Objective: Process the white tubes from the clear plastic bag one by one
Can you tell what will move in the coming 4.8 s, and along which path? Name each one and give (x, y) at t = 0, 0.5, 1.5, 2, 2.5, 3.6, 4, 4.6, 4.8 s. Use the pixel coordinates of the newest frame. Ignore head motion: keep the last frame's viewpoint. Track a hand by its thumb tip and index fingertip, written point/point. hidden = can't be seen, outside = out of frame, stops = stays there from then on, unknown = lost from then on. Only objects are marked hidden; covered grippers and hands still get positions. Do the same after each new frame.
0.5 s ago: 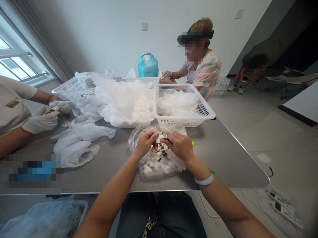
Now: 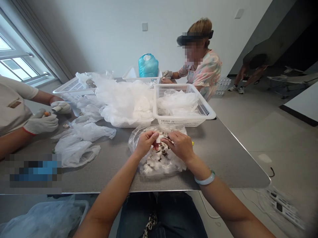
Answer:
yellow utility knife: (181, 141) (182, 141) (179, 140) (178, 141) (174, 138) (185, 142) (178, 140) (176, 143) (176, 143)
left hand: (160, 133)/(159, 138) (159, 133)/(160, 137) (158, 132)/(158, 139) (158, 132)/(158, 140) (161, 138)/(164, 132) (162, 137)/(163, 137) (163, 141)/(163, 130) (163, 139)/(163, 139) (164, 140)/(163, 139)

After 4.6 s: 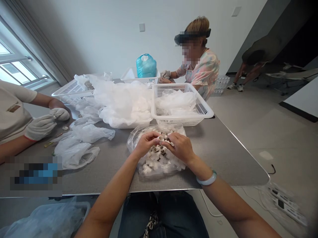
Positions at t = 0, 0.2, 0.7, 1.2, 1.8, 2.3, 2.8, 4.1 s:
yellow utility knife: (173, 143) (173, 143) (181, 143) (172, 142) (188, 143) (185, 146) stops
short white tube: (161, 138) (160, 138) (161, 139) (160, 136) (152, 131) (155, 133) (152, 122) (179, 118)
left hand: (161, 139)/(161, 139) (162, 140)/(162, 139) (162, 140)/(162, 139) (160, 137)/(160, 134) (151, 129)/(150, 132) (155, 134)/(157, 138) (134, 121)/(137, 125) (143, 129)/(142, 130)
right hand: (161, 143)/(167, 143) (161, 143)/(168, 143) (162, 141)/(170, 144) (164, 140)/(171, 144) (164, 140)/(161, 135) (158, 134)/(155, 135) (149, 125)/(148, 123) (180, 117)/(180, 120)

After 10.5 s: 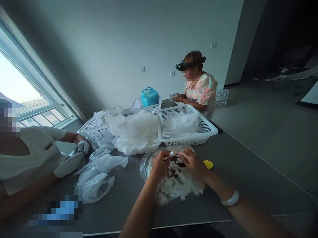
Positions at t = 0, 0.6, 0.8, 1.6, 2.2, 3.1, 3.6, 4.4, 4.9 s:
left hand: (169, 158)/(169, 157) (170, 158)/(172, 154) (171, 157)/(170, 152) (171, 162)/(175, 159) (168, 158)/(173, 154) (167, 153)/(166, 150) (168, 154)/(169, 151) (169, 156)/(168, 150) (171, 158)/(171, 154)
right hand: (180, 156)/(175, 155) (178, 158)/(174, 158) (178, 159)/(174, 159) (180, 165)/(172, 170) unknown

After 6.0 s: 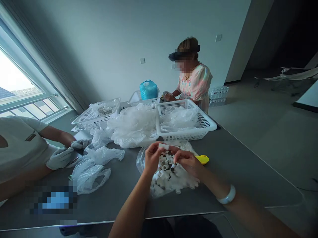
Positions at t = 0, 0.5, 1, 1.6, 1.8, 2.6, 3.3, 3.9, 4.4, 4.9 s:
short white tube: (164, 147) (164, 149) (168, 155) (169, 154) (169, 153) (163, 147) (159, 144) (170, 154) (173, 151) (174, 152)
left hand: (161, 146)/(161, 144) (169, 153)/(167, 148) (175, 158)/(172, 153) (174, 156)/(171, 152) (173, 155)/(172, 150) (165, 148)/(162, 146) (161, 146)/(159, 144) (175, 156)/(173, 152) (172, 151)/(171, 153) (171, 151)/(171, 153)
right hand: (177, 156)/(175, 163) (173, 155)/(170, 151) (172, 158)/(169, 152) (177, 153)/(173, 152) (179, 155)/(171, 153) (179, 155)/(172, 156) (176, 155)/(174, 160) (173, 156)/(170, 151) (175, 154)/(175, 150) (174, 155)/(175, 151)

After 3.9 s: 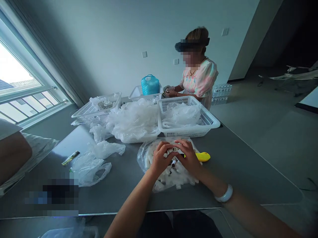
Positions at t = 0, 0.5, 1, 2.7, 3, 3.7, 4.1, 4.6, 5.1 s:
yellow utility knife: (199, 157) (199, 157) (199, 157) (189, 157) (203, 155) (184, 149) (196, 154) stops
short white tube: (172, 150) (175, 147) (176, 148) (165, 141) (168, 142) (173, 146) stops
left hand: (177, 152)/(175, 147) (174, 147)/(173, 149) (173, 147)/(173, 149) (165, 143)/(163, 136) (169, 145)/(168, 139) (177, 152)/(176, 141) stops
right hand: (175, 152)/(171, 146) (177, 150)/(177, 146) (176, 150)/(177, 147) (183, 160)/(181, 158) (188, 141)/(184, 142) (176, 148)/(180, 151) (176, 149)/(181, 155) (176, 148)/(180, 151) (176, 148)/(180, 150)

